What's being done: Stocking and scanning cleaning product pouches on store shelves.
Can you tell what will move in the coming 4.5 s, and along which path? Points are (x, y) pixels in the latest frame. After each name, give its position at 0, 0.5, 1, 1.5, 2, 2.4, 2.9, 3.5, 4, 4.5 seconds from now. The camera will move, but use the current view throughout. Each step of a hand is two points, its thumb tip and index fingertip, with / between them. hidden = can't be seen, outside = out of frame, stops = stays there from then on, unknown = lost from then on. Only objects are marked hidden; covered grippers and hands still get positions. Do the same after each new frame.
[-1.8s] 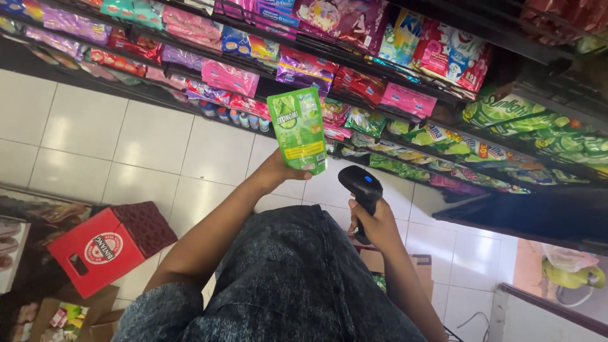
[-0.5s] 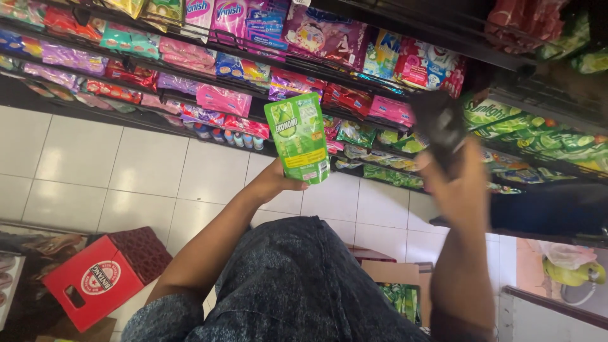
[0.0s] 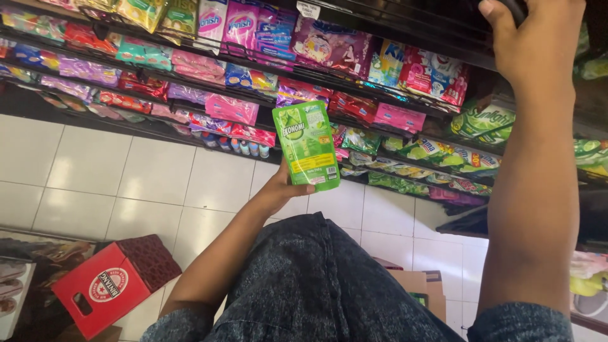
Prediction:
black handheld barcode scanner: (513, 9) (516, 13) (468, 28) (426, 40) (389, 51) stops
green Ekonomi soap pouch: (307, 147) (309, 147) (321, 178) (352, 204) (426, 234) (472, 247) outside outside outside outside
left hand: (311, 190)/(299, 146) (307, 176)/(304, 145) (322, 192)/(324, 177) (350, 218)/(349, 209) (402, 271)/(419, 241) (450, 245)/(444, 235) (552, 198)/(569, 173) outside outside outside
right hand: (493, 16)/outside (494, 26)/(509, 6) (333, 202)/(331, 190) (366, 229)/(367, 220) (430, 247)/(418, 234) (472, 256)/(463, 244) (591, 216)/(597, 204) outside outside outside

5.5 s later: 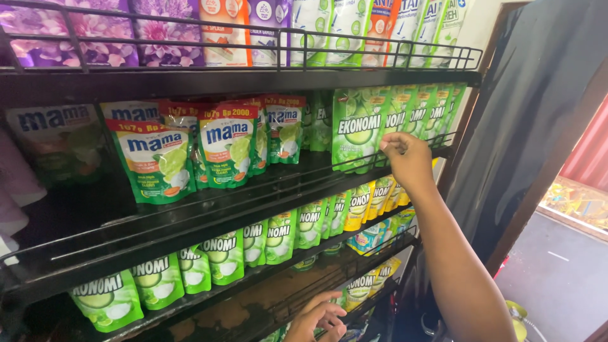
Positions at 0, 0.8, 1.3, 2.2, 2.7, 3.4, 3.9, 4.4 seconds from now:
left hand: (342, 327)/(341, 315) outside outside outside outside outside outside outside
right hand: (383, 144)/(384, 140) (358, 307)/(359, 306) outside outside outside outside outside outside

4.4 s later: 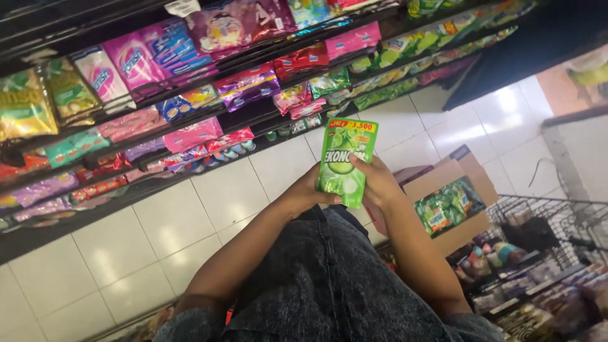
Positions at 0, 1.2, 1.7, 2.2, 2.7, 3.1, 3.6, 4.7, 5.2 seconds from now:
black handheld barcode scanner: hidden hidden (511, 74) (381, 167) (388, 162) (386, 162) (387, 162) outside outside
green Ekonomi soap pouch: (346, 162) (325, 159) (306, 143) (304, 136) (306, 137) (304, 135) (305, 137) (315, 149) (313, 169)
left hand: (340, 199)/(339, 164) (328, 171)/(337, 152) (320, 166)/(310, 143) (291, 143)/(307, 127) (295, 145)/(309, 128) (323, 156)/(317, 133) (322, 157)/(315, 132) (334, 176)/(325, 145) (327, 191)/(324, 166)

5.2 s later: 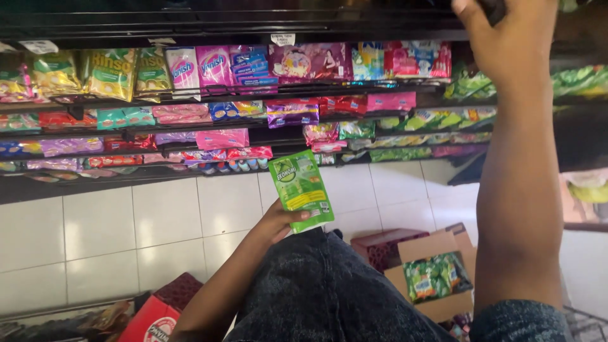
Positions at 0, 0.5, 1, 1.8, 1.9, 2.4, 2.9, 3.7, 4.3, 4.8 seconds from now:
black handheld barcode scanner: (493, 10) hidden hidden (442, 43) stops
green Ekonomi soap pouch: (301, 191) (335, 199) (360, 231) (498, 214) (513, 207) outside outside outside outside outside
left hand: (307, 215)/(312, 193) (329, 238)/(327, 194) (366, 205)/(369, 199) (557, 208)/(556, 208) (582, 202)/(584, 197) outside outside outside outside outside
right hand: (468, 12)/outside (327, 223)/(333, 205) (359, 247)/(356, 232) (496, 224)/(497, 215) (509, 216)/(507, 210) outside outside outside outside outside

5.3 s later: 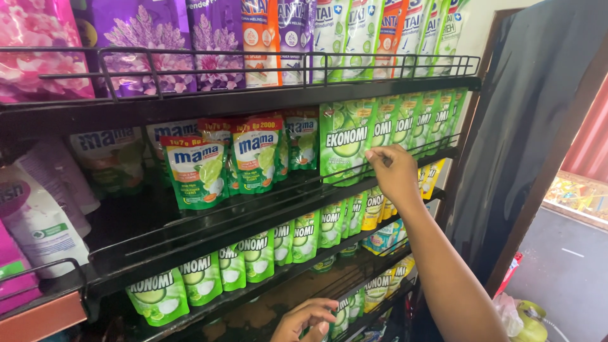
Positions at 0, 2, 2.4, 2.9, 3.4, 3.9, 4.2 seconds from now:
green Ekonomi soap pouch: (346, 143) (356, 135) hidden hidden hidden hidden hidden

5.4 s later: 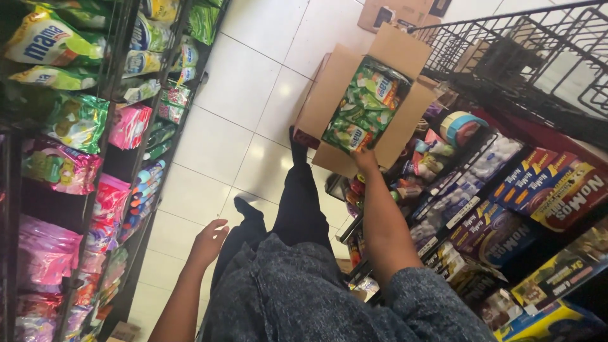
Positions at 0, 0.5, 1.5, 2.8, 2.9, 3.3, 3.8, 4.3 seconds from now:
green Mama soap pouch: (349, 136) (351, 136) (230, 262) outside outside outside outside outside
left hand: (228, 228)/(226, 222) (226, 230)/(225, 224) (182, 291)/(173, 273) outside outside outside outside outside
right hand: (351, 150)/(356, 148) (362, 144)/(359, 143) (262, 277)/(252, 253) outside outside outside outside outside

